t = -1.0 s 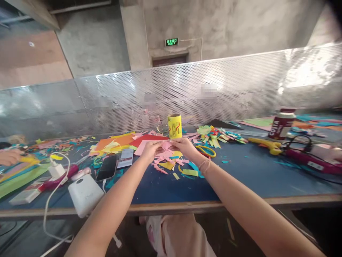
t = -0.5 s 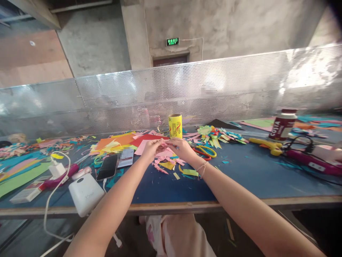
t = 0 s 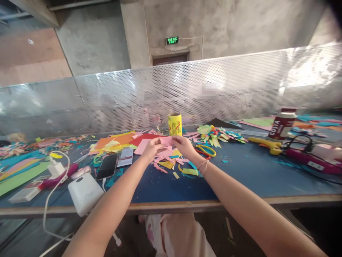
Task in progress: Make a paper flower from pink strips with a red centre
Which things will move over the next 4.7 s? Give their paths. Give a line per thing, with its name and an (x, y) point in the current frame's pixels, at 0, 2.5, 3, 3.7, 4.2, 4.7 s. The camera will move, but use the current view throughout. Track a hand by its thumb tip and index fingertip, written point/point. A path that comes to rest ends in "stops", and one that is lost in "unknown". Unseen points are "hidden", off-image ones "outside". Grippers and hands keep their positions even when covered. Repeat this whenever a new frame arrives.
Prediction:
small pink paper strip: (166, 141) (157, 138) stops
red-handled scissors: (199, 150) (180, 149) stops
left hand: (167, 145)/(167, 140) (159, 139)/(157, 142) (160, 140)/(158, 143) (160, 141)/(158, 143) (157, 139)/(156, 140) (160, 140)/(157, 143)
right hand: (171, 141)/(169, 141) (171, 148)/(174, 153) (171, 150)/(173, 152) (170, 149)/(177, 153) (170, 149)/(180, 152) (169, 149)/(177, 153)

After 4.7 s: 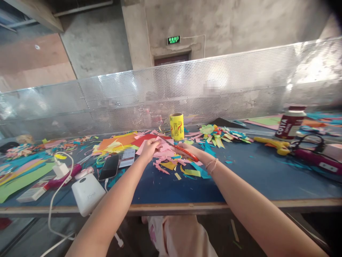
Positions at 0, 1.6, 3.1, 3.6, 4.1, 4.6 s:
small pink paper strip: (160, 141) (158, 138) (168, 142) stops
red-handled scissors: (182, 150) hidden (200, 152) stops
left hand: (162, 140)/(159, 144) (160, 140)/(158, 143) (168, 146)/(164, 143) (166, 144)/(164, 143) (168, 145)/(164, 144) (170, 146)/(166, 145)

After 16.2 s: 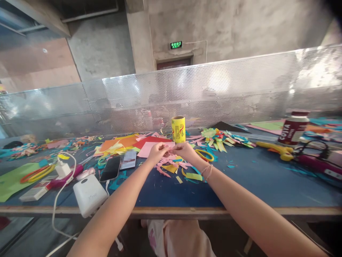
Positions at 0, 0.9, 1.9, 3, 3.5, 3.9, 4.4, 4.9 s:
right hand: (170, 151)/(174, 154) (172, 149)/(173, 149) (175, 149)/(175, 145) (174, 147)/(173, 143) (170, 147)/(172, 150) (170, 147)/(174, 151) (171, 144)/(173, 148) (174, 149)/(174, 144)

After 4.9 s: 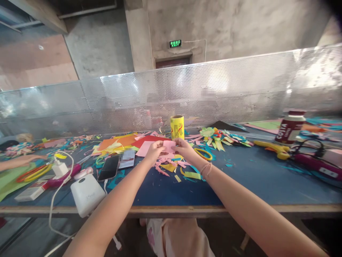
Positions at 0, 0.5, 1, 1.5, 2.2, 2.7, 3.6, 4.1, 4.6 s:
left hand: (167, 147)/(168, 144) (167, 145)/(167, 146) (165, 141)/(165, 145) (167, 142)/(165, 147) (169, 146)/(166, 147) (166, 143)/(165, 146) (162, 141)/(161, 144) (167, 142)/(166, 145) (168, 149)/(167, 146)
right hand: (172, 148)/(172, 143) (173, 146)/(169, 144) (172, 150)/(163, 146) (170, 147)/(172, 149) (168, 147)/(170, 151) (168, 148)/(170, 151) (172, 149)/(167, 145) (172, 147)/(171, 150) (173, 146)/(174, 147)

